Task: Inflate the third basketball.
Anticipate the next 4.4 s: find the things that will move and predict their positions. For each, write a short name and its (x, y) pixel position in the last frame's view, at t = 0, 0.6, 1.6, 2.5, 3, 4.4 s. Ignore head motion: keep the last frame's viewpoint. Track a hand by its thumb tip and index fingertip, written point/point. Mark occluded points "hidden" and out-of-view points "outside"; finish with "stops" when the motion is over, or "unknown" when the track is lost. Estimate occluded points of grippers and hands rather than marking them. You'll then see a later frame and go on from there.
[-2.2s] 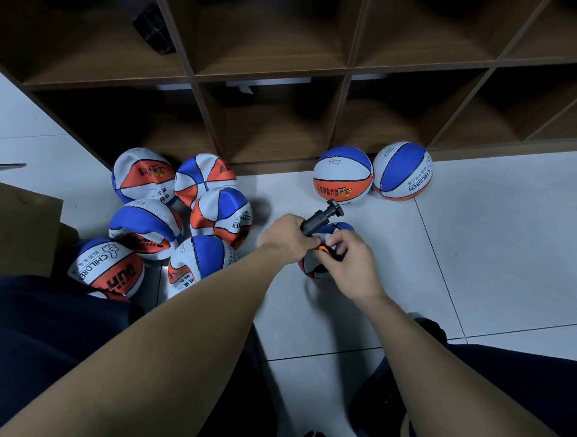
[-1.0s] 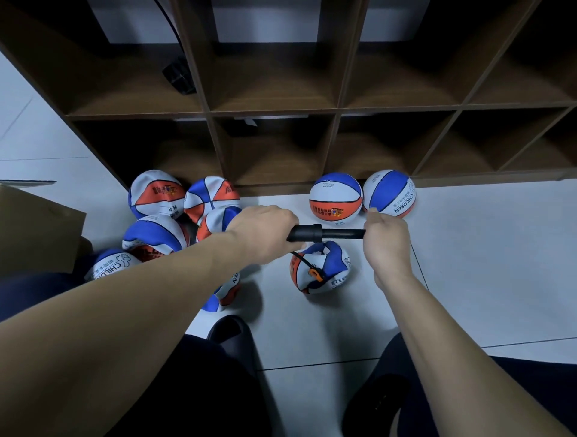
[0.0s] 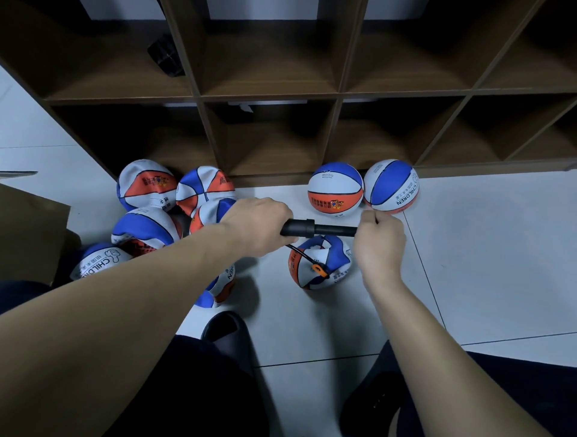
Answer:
black hand pump with hose: (299, 228) (303, 224) (294, 240) (280, 247) (275, 241) (274, 239)
blue, white and orange basketball: (320, 262) (320, 262) (315, 259) (308, 255) (311, 257) (313, 256)
left hand: (295, 231)/(278, 232) (299, 230)/(284, 229) (288, 245)/(279, 244) (270, 254)/(264, 249) (264, 249)/(258, 247) (266, 246)/(259, 244)
right hand: (371, 216)/(369, 235) (361, 206)/(341, 226) (317, 265)/(326, 266) (324, 279)/(321, 274) (327, 272)/(323, 263) (309, 265)/(308, 255)

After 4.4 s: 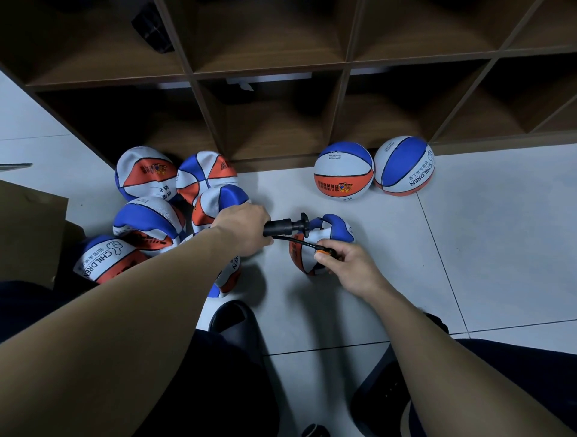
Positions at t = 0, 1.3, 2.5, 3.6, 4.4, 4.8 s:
black hand pump with hose: (279, 227) (295, 215) (306, 214) (303, 225) (300, 219) (296, 223)
left hand: (270, 235)/(263, 233) (290, 227)/(275, 223) (299, 221)/(287, 219) (305, 243)/(293, 244) (300, 236)/(286, 237) (300, 238)/(282, 241)
right hand: (316, 253)/(315, 243) (391, 192)/(395, 208) (351, 229)/(351, 233) (321, 251)/(327, 247) (320, 248)/(327, 248) (326, 258)/(319, 236)

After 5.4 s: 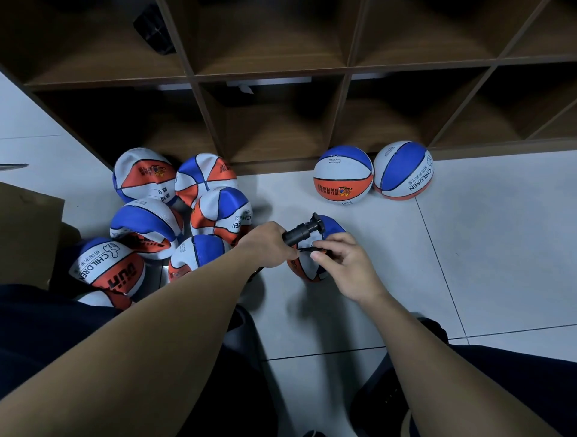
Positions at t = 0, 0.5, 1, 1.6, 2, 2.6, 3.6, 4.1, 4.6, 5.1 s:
black hand pump with hose: (298, 234) (300, 235) (301, 238) (304, 236) (298, 233) (316, 232) (317, 223) (306, 214) (318, 220) (313, 211)
blue, white and orange basketball: (315, 250) (317, 248) (319, 247) (327, 264) stops
left hand: (296, 253)/(283, 251) (301, 254)/(286, 253) (303, 257)/(289, 255) (299, 243)/(289, 245) (292, 238)/(282, 240) (316, 236)/(300, 237) (321, 228)/(298, 228) (301, 222)/(278, 222) (318, 223)/(294, 226) (307, 221)/(286, 221)
right hand: (314, 253)/(314, 243) (315, 251)/(317, 245) (314, 251)/(317, 246) (324, 217)/(324, 229) (382, 206)/(385, 228) (344, 205)/(338, 226) (355, 193)/(352, 222) (404, 190)/(415, 211) (358, 191)/(352, 219) (410, 187)/(420, 205)

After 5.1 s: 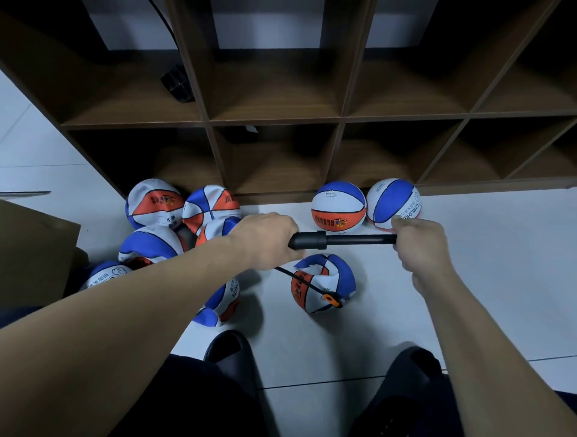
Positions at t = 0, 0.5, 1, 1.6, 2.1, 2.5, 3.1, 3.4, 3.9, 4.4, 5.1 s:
left hand: (305, 249)/(286, 249) (313, 249)/(292, 251) (303, 247)/(283, 248) (310, 249)/(292, 251) (305, 248)/(286, 250) (305, 245)/(290, 248) (311, 250)/(292, 251) (306, 245)/(289, 247) (311, 250)/(295, 252) (302, 241)/(285, 244) (313, 246)/(299, 248)
right hand: (396, 222)/(404, 237) (355, 224)/(353, 248) (389, 220)/(396, 237) (351, 225)/(349, 247) (392, 218)/(399, 238) (372, 220)/(373, 242) (367, 221)/(374, 242) (391, 227)/(395, 241) (348, 223)/(344, 245) (395, 226)/(403, 236) (350, 221)/(346, 243)

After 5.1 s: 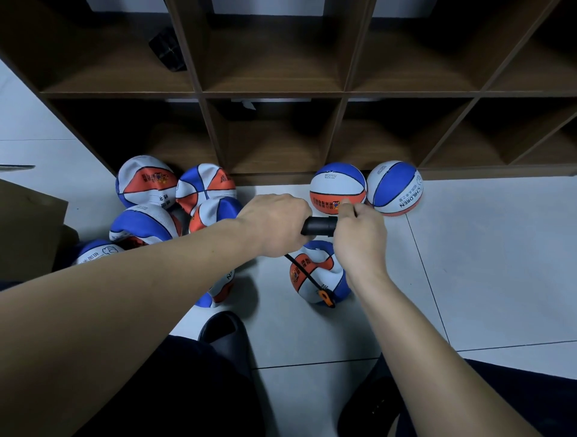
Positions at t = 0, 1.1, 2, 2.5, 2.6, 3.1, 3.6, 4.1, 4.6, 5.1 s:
left hand: (311, 228)/(296, 229) (307, 227)/(293, 231) (300, 223)/(289, 228) (309, 231)/(292, 234) (302, 228)/(286, 230) (302, 225)/(289, 230) (307, 234)/(288, 235) (301, 226)/(286, 232) (308, 235)/(291, 237) (299, 227)/(283, 231)
right hand: (350, 202)/(345, 225) (348, 204)/(345, 228) (368, 204)/(368, 226) (357, 203)/(362, 225) (386, 201)/(390, 222) (369, 200)/(366, 224) (357, 198)/(362, 227) (378, 193)/(376, 221) (342, 204)/(343, 231) (389, 202)/(389, 227)

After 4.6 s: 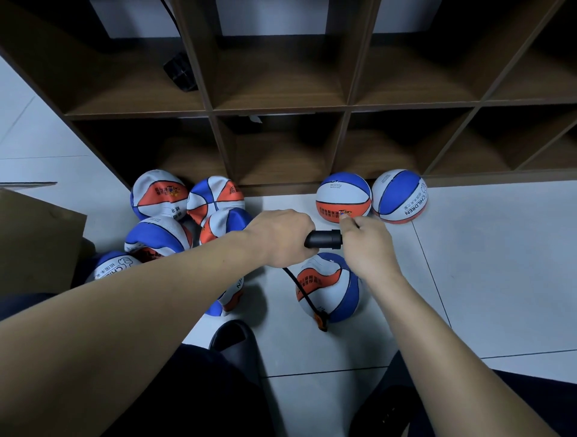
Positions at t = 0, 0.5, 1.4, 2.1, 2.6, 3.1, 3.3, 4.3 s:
right hand: (347, 214)/(349, 240) (392, 211)/(393, 236) (399, 210)/(413, 228) (352, 215)/(348, 240) (391, 224)/(385, 238) (348, 216)/(340, 239) (344, 215)/(349, 235) (347, 212)/(342, 234)

